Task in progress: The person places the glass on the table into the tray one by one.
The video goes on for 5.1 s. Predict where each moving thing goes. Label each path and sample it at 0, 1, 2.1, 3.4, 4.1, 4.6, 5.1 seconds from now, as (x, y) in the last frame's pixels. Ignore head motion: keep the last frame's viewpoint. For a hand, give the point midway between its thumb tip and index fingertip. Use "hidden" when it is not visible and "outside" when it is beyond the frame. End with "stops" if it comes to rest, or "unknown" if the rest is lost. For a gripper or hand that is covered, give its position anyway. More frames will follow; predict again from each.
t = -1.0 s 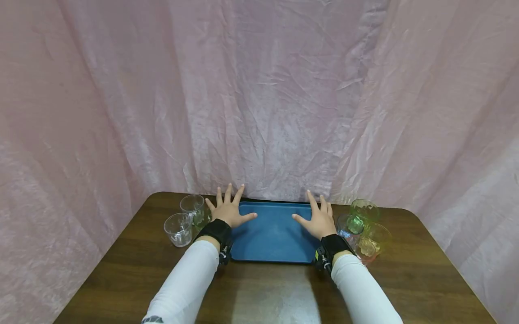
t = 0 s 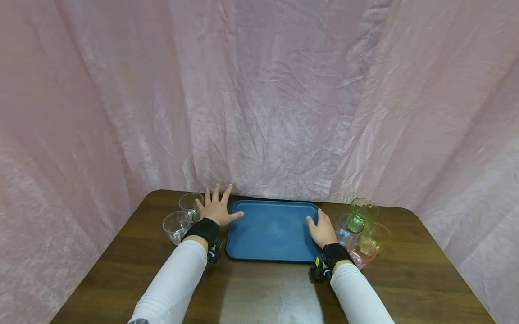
dark gray glass: hidden hidden (227, 199) (247, 197) (248, 202) stops
left hand: (235, 198) (231, 199) (233, 196) (252, 196) stops

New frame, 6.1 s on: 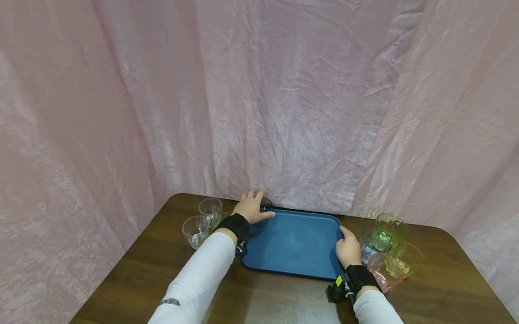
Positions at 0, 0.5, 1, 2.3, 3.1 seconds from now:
clear glass: (211, 212) hidden hidden (213, 194) (245, 176)
left hand: (267, 200) (231, 184) (219, 199) (220, 183) (255, 166)

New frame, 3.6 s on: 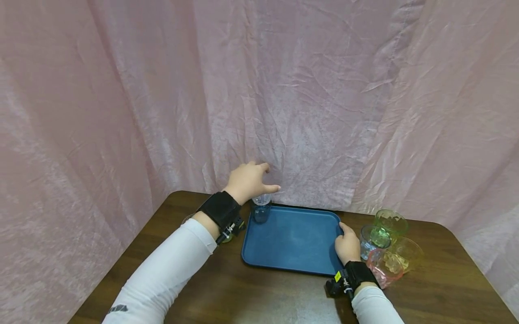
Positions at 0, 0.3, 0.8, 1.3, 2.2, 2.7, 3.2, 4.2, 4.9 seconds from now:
clear glass: (260, 190) (264, 202) (262, 218) (260, 227) stops
left hand: (272, 180) (276, 194) (272, 210) (270, 218) (269, 220) (268, 218) (267, 218) (268, 217) (220, 196)

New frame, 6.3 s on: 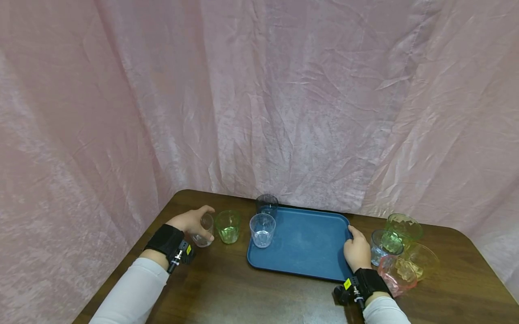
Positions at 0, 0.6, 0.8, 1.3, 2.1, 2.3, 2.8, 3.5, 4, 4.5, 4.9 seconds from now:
clear glass: (201, 230) (198, 229) (196, 226) (202, 196) (274, 185) (283, 190) (299, 203) (297, 210) stops
left hand: (212, 225) (206, 227) (205, 224) (209, 194) (279, 183) (288, 190) (304, 207) (302, 214) (300, 216) (301, 212) (301, 209)

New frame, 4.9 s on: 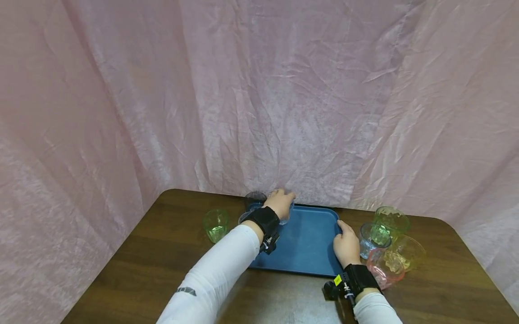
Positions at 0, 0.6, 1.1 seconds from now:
left hand: (290, 206) (289, 206) (285, 189)

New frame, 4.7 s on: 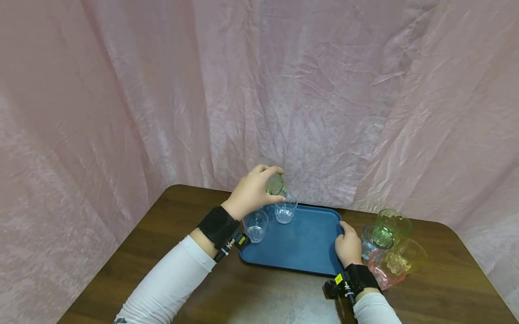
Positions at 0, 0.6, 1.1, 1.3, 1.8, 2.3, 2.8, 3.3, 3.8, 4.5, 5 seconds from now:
small green glass: (274, 186) (287, 204) (291, 221) (290, 225) (288, 228) (288, 228) (284, 227) stops
left hand: (282, 186) (295, 204) (299, 225) (296, 230) (294, 234) (295, 233) (292, 228) (290, 226) (282, 205) (232, 196) (248, 210)

